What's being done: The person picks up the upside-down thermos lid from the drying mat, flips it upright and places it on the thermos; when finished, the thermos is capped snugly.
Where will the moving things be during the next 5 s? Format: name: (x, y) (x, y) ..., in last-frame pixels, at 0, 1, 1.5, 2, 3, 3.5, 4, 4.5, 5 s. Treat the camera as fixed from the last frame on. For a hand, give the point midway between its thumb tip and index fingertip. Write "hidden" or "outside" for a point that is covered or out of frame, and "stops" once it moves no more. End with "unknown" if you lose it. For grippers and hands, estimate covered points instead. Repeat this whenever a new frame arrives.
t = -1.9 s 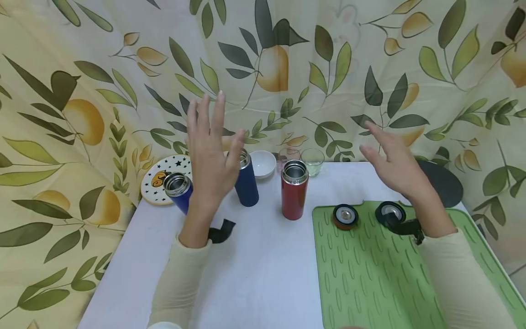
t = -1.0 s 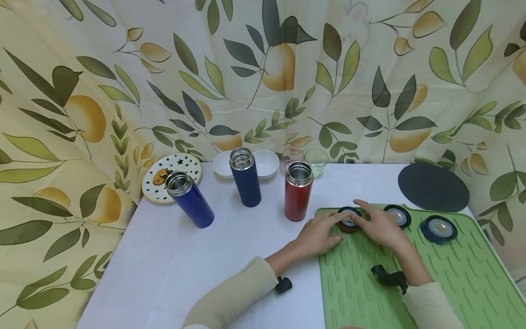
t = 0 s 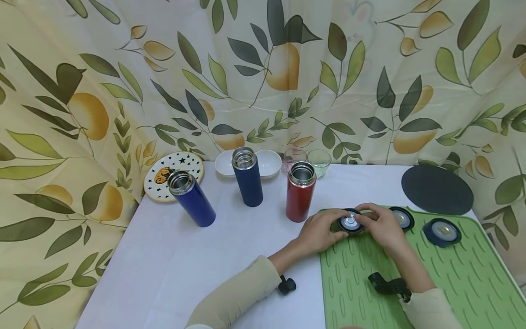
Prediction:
red thermos lid: (351, 222) (348, 208) (349, 208) (357, 198) (351, 200) (352, 201) (355, 186) (330, 163) (308, 166)
left hand: (359, 222) (357, 213) (356, 212) (350, 194) (352, 196) (352, 197) (336, 192) (297, 185) (304, 189)
right hand: (362, 211) (359, 197) (359, 197) (371, 191) (366, 190) (362, 193) (363, 183) (337, 164) (315, 167)

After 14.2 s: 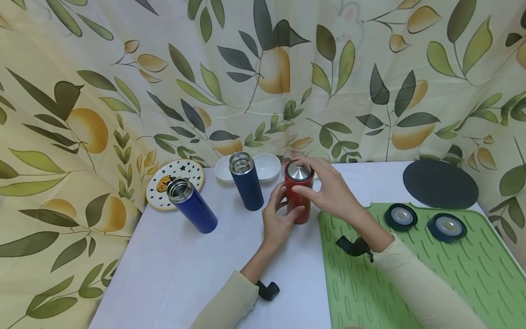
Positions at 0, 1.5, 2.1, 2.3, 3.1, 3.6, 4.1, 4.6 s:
left hand: (304, 193) (304, 193) (304, 194) (303, 193) (296, 189) (339, 199) (397, 217) (400, 223)
right hand: (304, 175) (305, 177) (306, 176) (306, 177) (322, 168) (408, 161) (405, 194) (404, 204)

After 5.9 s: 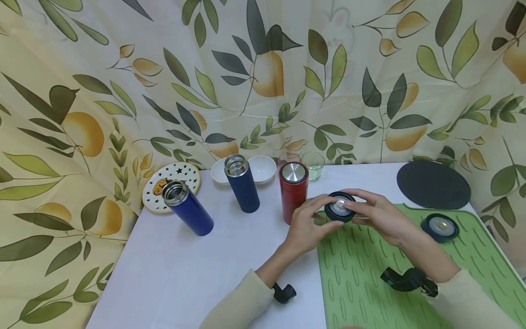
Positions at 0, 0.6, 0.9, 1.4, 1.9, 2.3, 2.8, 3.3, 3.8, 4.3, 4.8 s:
navy blue thermos lid: (340, 207) (340, 205) (349, 198) (343, 200) (342, 202) (343, 205) (344, 205) (347, 202) (351, 182) (246, 160) (235, 160)
left hand: (349, 211) (346, 207) (341, 199) (342, 196) (342, 199) (345, 202) (343, 200) (342, 200) (289, 191) (234, 181) (246, 183)
right hand: (351, 197) (351, 196) (362, 189) (356, 195) (355, 192) (358, 193) (356, 198) (359, 203) (360, 185) (253, 165) (239, 160)

